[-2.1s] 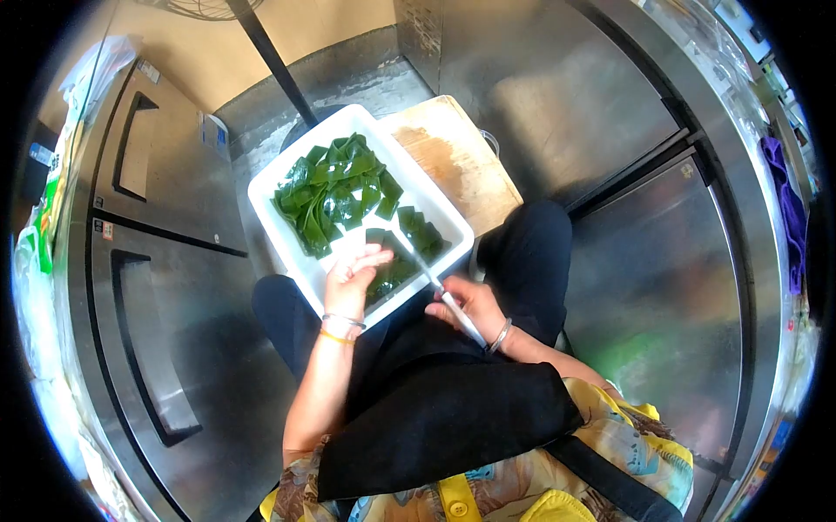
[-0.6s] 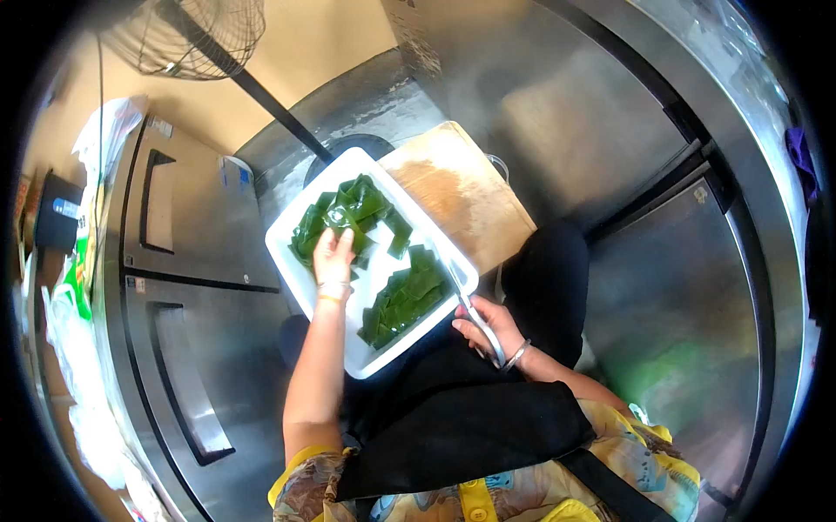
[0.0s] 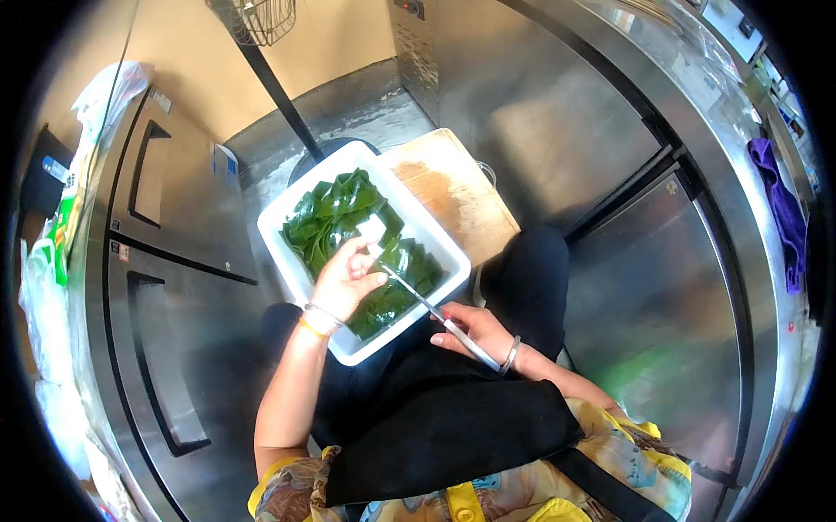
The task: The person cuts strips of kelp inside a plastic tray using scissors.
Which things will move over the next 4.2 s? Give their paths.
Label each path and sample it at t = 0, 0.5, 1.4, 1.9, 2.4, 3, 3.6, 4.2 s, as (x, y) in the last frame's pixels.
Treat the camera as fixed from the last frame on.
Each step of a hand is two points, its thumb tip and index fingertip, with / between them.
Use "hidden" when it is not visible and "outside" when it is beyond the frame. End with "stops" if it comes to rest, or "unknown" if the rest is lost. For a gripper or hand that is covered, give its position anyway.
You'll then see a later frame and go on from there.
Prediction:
metal scissors: (439, 315) (436, 315) (442, 308) (429, 303) (432, 312) (449, 304) (455, 293) (453, 295)
green kelp strip: (372, 253) (374, 276) (365, 256) (379, 277) (386, 287) (397, 301) hidden hidden
left hand: (383, 278)/(378, 241) (385, 292)/(371, 257) (344, 260)/(350, 239) (373, 284)/(372, 272) (378, 291)/(378, 283) (389, 301)/(398, 288) (402, 216)/(377, 215) (363, 225)/(362, 215)
right hand: (434, 342)/(438, 322) (432, 340)/(442, 322) (436, 337)/(443, 330) (419, 322)/(424, 323) (423, 334)/(429, 324) (437, 325)/(446, 320) (445, 315)/(453, 312) (445, 315)/(450, 312)

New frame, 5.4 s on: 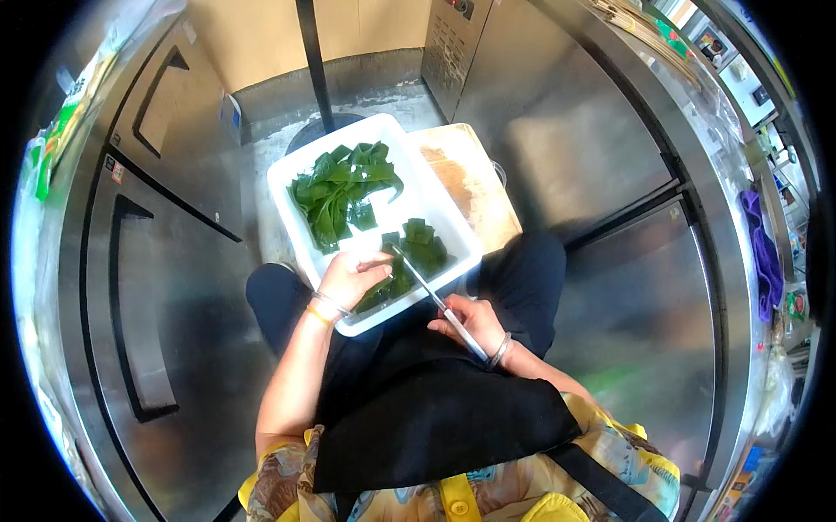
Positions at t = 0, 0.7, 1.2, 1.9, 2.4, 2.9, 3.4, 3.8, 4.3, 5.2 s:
metal scissors: (440, 304) (433, 299) (437, 296) (471, 288) (463, 281) (458, 288) (442, 301) (445, 302) (446, 298) (443, 292)
green kelp strip: (385, 258) (380, 236) (393, 254) hidden hidden hidden hidden hidden hidden hidden
green kelp strip: hidden hidden hidden hidden (355, 185) (349, 191) (386, 249) (396, 257) (394, 252) (403, 254)
left hand: (387, 269)/(390, 260) (377, 243)/(364, 228) (399, 259)/(386, 250) (357, 220)/(377, 203) (354, 207)/(359, 201) (344, 180)/(348, 181) (392, 256)/(390, 241) (403, 272)/(405, 257) (390, 253)/(388, 245) (413, 260)/(402, 250)
right hand: (433, 324)/(445, 314) (424, 319)/(430, 307) (424, 312)/(437, 303) (454, 298)/(459, 297) (451, 296)/(457, 294) (446, 307)/(448, 298) (433, 322)/(438, 303) (435, 321)/(439, 306) (436, 319)/(448, 313) (431, 310)/(442, 298)

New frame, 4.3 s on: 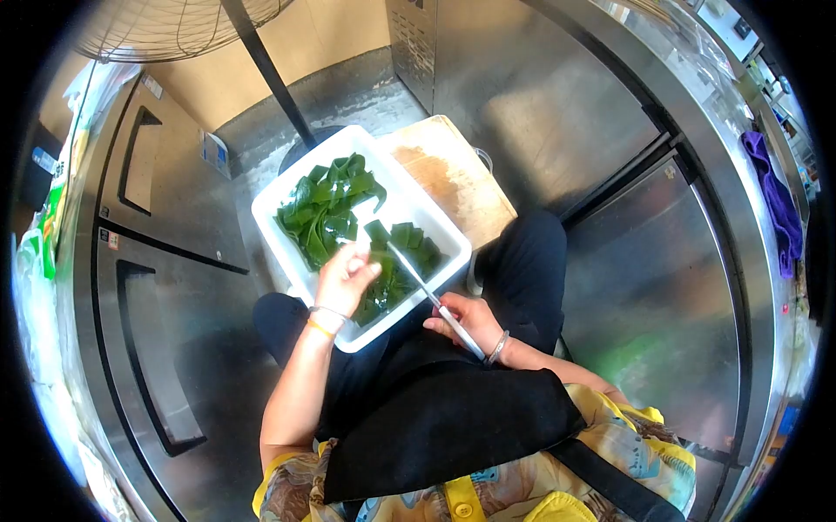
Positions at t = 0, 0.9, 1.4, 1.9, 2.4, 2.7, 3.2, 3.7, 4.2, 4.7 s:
metal scissors: (436, 303) (431, 298) (454, 281) (464, 270) (465, 270) (454, 282) (429, 304) (427, 312) (428, 309) (417, 306)
green kelp strip: hidden hidden hidden hidden (377, 197) (364, 228) (374, 248) (373, 290) (338, 247) (353, 242)
left hand: (372, 267)/(369, 260) (396, 270)/(383, 262) (389, 272)/(396, 243) (393, 228)/(400, 219) (378, 182)/(374, 183) (359, 224)/(366, 212) (365, 265)/(371, 256) (380, 288)/(383, 286) (322, 241)/(327, 234) (350, 240)/(343, 237)
right hand: (427, 325)/(441, 317) (420, 318)/(432, 303) (440, 299)/(451, 294) (451, 282)/(456, 282) (452, 286)/(457, 284) (449, 306)/(450, 297) (426, 330)/(425, 313) (422, 337)/(436, 320) (421, 332)/(429, 321) (413, 330)/(415, 321)

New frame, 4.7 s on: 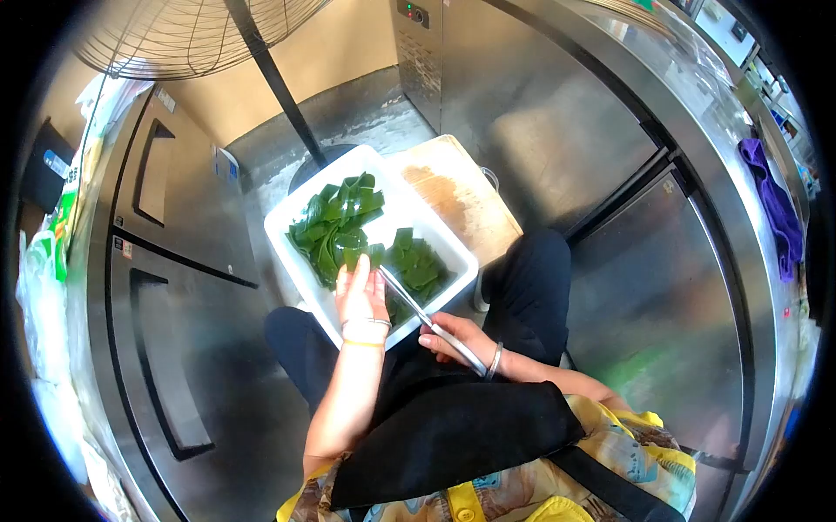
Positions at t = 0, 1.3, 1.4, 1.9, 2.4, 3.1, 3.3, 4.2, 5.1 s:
metal scissors: (426, 320) (471, 288) (472, 292) (466, 295) (452, 302) (434, 319) (433, 320) (431, 316) (460, 299)
green kelp strip: hidden hidden hidden (313, 229) (332, 250) (376, 298) (378, 299) (377, 268) hidden
left hand: (361, 256)/(355, 253) (390, 275)/(392, 253) (355, 253)/(350, 236) (316, 259)/(320, 240) (326, 258)/(335, 237) (386, 298)/(385, 296) (387, 302)/(386, 297) (376, 277)/(373, 261) (373, 271)/(379, 245)
right hand: (421, 343)/(423, 335) (458, 303)/(461, 305) (460, 305)/(462, 306) (451, 306)/(456, 306) (444, 322)/(448, 318) (427, 343)/(438, 324) (426, 344)/(438, 326) (426, 338)/(431, 324) (449, 317)/(458, 317)

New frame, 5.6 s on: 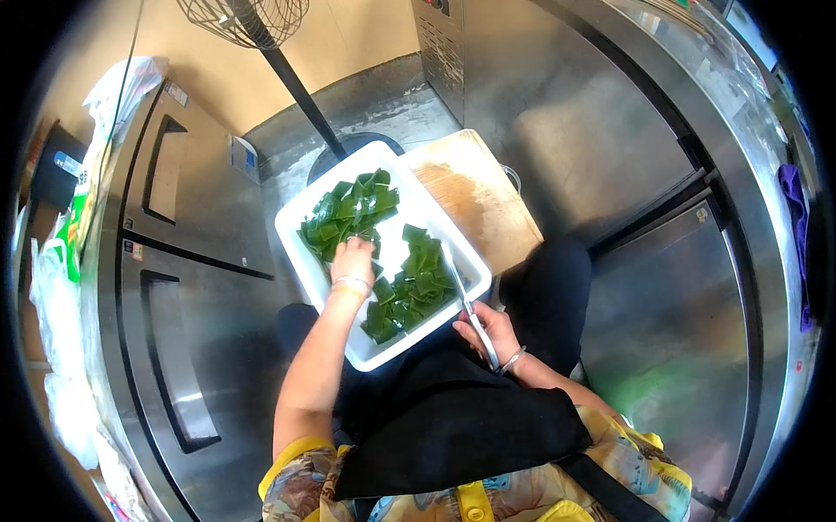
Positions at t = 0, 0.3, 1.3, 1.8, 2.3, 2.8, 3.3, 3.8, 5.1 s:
metal scissors: (468, 308) (469, 308) (438, 334) (443, 329) (439, 337) (441, 335) (446, 327) (434, 326) (453, 316)
green kelp strip: hidden (347, 244) (377, 286) (390, 295) (392, 314) (391, 303) (366, 264) (388, 290) hidden
left hand: (359, 264)/(372, 252) (356, 266)/(360, 263) (375, 274)/(383, 259) (390, 308)/(392, 288) (399, 309)/(393, 300) (397, 307)/(390, 301) (355, 269)/(351, 247) (383, 301)/(381, 283) (396, 293)/(402, 274)
right hand: (456, 327)/(465, 322) (456, 328)/(464, 323) (434, 358)/(440, 339) (436, 356)/(445, 342) (435, 360)/(449, 345) (437, 357)/(453, 344) (439, 353)/(450, 340) (422, 345)/(432, 338) (441, 337)/(451, 332)

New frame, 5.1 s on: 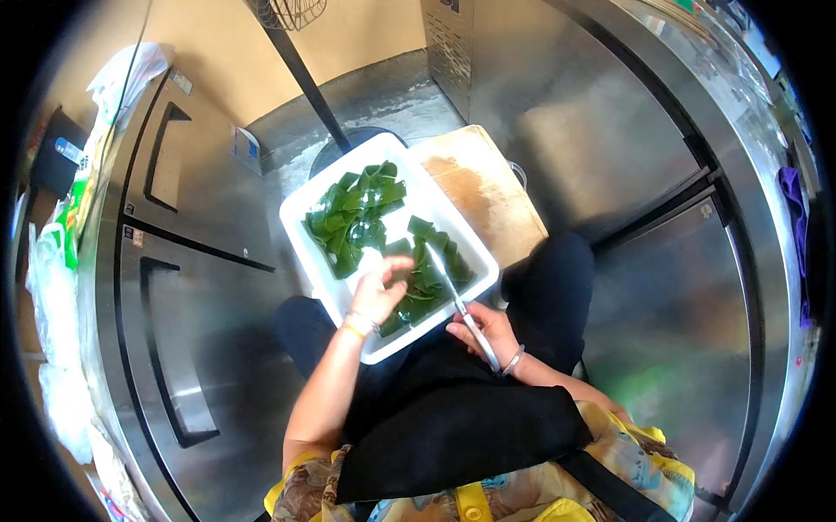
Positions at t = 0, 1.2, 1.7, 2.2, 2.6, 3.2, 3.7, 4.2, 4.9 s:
metal scissors: (461, 308) (447, 310) (440, 321) (448, 313) (443, 318) (439, 320) (452, 314) (472, 290) (471, 290)
green kelp strip: hidden (362, 254) (386, 283) (366, 257) (401, 259) (390, 276) hidden hidden hidden
left hand: (403, 285)/(409, 265) (365, 265)/(372, 256) (401, 294)/(384, 278) (356, 256)/(351, 238) (381, 280)/(380, 261) (382, 283)/(377, 268) (402, 293)/(405, 278) (409, 265)/(424, 247) (323, 205)/(328, 201)
right hand: (449, 328)/(459, 324) (439, 337)/(447, 324) (431, 344)/(444, 328) (443, 341)/(445, 336) (434, 340)/(440, 334) (434, 347)/(442, 330) (444, 340)/(454, 327) (465, 311)/(468, 310) (466, 316)/(467, 311)

